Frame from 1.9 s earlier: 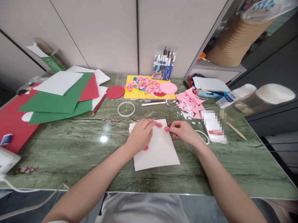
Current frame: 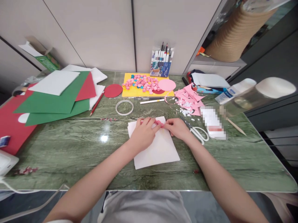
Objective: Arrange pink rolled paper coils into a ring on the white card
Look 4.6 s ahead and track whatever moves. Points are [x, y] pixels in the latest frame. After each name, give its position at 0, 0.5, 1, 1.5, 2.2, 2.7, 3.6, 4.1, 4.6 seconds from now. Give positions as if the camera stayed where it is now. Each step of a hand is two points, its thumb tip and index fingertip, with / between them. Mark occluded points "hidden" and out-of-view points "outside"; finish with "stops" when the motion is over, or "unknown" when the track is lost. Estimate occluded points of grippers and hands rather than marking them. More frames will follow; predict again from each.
white tape roll: [124, 108] [124, 108] [124, 108] [123, 108] [146, 115] [146, 119] [146, 120] [154, 126] [121, 109]
small piece of white double-sided tape: hidden hidden hidden hidden hidden hidden hidden [173, 116] [164, 121]
left hand: [153, 131]/[161, 125] [155, 133]/[163, 127] [155, 134]/[163, 126] [133, 117]/[138, 108] [150, 125]/[150, 124] [155, 130]/[155, 126] [156, 131]/[156, 128] [160, 137]/[160, 135] [135, 115]/[136, 110]
right hand: [162, 125]/[166, 131] [169, 121]/[171, 126] [170, 120]/[171, 123] [169, 121]/[171, 124] [165, 124]/[163, 114] [163, 131]/[158, 125] [162, 130]/[160, 129] [173, 118]/[172, 119] [168, 125]/[165, 121]

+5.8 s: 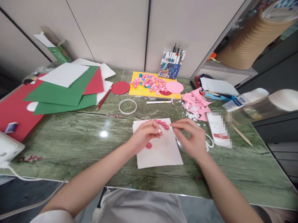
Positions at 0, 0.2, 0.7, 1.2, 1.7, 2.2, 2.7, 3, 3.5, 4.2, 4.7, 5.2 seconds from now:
pink paper coil: hidden hidden hidden hidden hidden [163, 126] [164, 130] [164, 130] [164, 130] [163, 131] [159, 130] [158, 135]
small piece of white double-sided tape: [160, 131] [163, 131] [169, 134] [180, 129] [185, 122] [168, 129] [165, 131] [165, 131] [165, 130] hidden hidden hidden
left hand: [160, 132]/[158, 132] [163, 132]/[162, 134] [165, 134]/[169, 134] [154, 103]/[156, 100] [162, 94]/[163, 92] [164, 127]/[163, 124] [165, 132]/[165, 128] [165, 133]/[165, 128] [166, 133]/[166, 129] [165, 131]/[163, 129] [163, 131]/[159, 124] [162, 139]/[158, 129]
right hand: [175, 130]/[170, 127] [172, 131]/[171, 131] [172, 134]/[173, 137] [184, 128]/[184, 130] [189, 124]/[189, 124] [171, 130]/[172, 132] [168, 132]/[168, 133] [167, 131]/[167, 133] [168, 132]/[168, 133] [170, 129]/[167, 128] stops

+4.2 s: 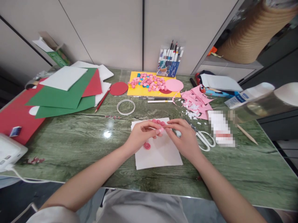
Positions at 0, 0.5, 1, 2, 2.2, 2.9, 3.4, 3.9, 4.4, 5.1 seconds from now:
pink paper coil: [160, 132] [155, 131] [154, 135] [154, 136] [155, 138] [158, 131] stops
left hand: [161, 131]/[160, 129] [159, 131]/[155, 125] [159, 139]/[155, 130] [158, 141]/[156, 131] [157, 143]/[156, 133] [162, 134]/[162, 128] [163, 136]/[162, 130] [161, 133]/[160, 130] stops
right hand: [168, 129]/[164, 128] [169, 128]/[166, 128] [169, 127]/[166, 127] [169, 128]/[166, 127] [169, 128]/[166, 127] [168, 127]/[166, 128] [166, 134]/[163, 132] [164, 133]/[162, 132] [164, 133]/[163, 134] [165, 134]/[165, 135]

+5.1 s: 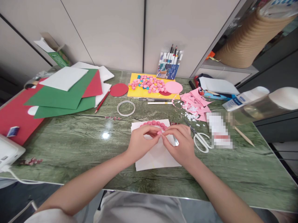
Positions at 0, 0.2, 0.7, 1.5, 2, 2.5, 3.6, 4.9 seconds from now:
pink paper coil: [160, 133] [157, 130] [159, 131] [159, 131] [160, 131] [164, 135] [168, 134] [167, 132]
right hand: [165, 135]/[165, 136] [165, 136]/[165, 137] [165, 135]/[164, 134] [186, 126]/[187, 126] [188, 117]/[186, 115] [166, 135]/[168, 139] [170, 132]/[173, 136] [170, 131]/[171, 135]

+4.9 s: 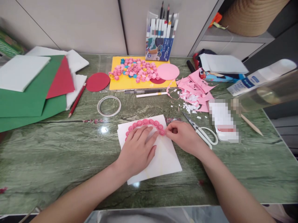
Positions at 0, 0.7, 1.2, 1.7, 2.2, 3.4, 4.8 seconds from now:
white tape roll: [109, 106] [109, 106] [109, 106] [109, 106] [109, 106] [108, 107] [140, 128]
left hand: [154, 146]/[158, 133] [154, 145]/[158, 134] [155, 147]/[160, 134] [155, 146]/[161, 133] [159, 148]/[163, 134] [111, 117]/[111, 114] [150, 145]/[151, 141]
right hand: [165, 131]/[166, 136] [165, 132]/[166, 136] [165, 131]/[167, 136] [166, 131]/[168, 136] [169, 124]/[174, 132] [160, 133]/[169, 132] [164, 141]/[157, 133]

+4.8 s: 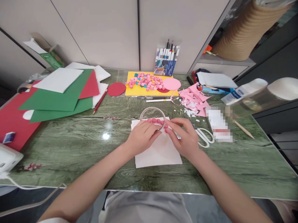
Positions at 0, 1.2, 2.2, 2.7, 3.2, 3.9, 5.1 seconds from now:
white tape roll: [153, 120] [154, 121] [128, 107] stops
small piece of white double-sided tape: hidden [183, 114] [158, 125] [157, 128] [156, 129] [162, 133] [178, 122]
left hand: [160, 133]/[160, 130] [159, 131]/[158, 131] [158, 127]/[159, 130] [156, 130]/[154, 131] [156, 132]/[154, 132] [159, 134]/[163, 135] [155, 84]/[153, 81]
right hand: [170, 130]/[165, 122] [184, 115]/[183, 115] [166, 132]/[159, 126] [166, 133]/[157, 127] [170, 131]/[164, 128] [167, 133]/[165, 133] [180, 126]/[179, 124]

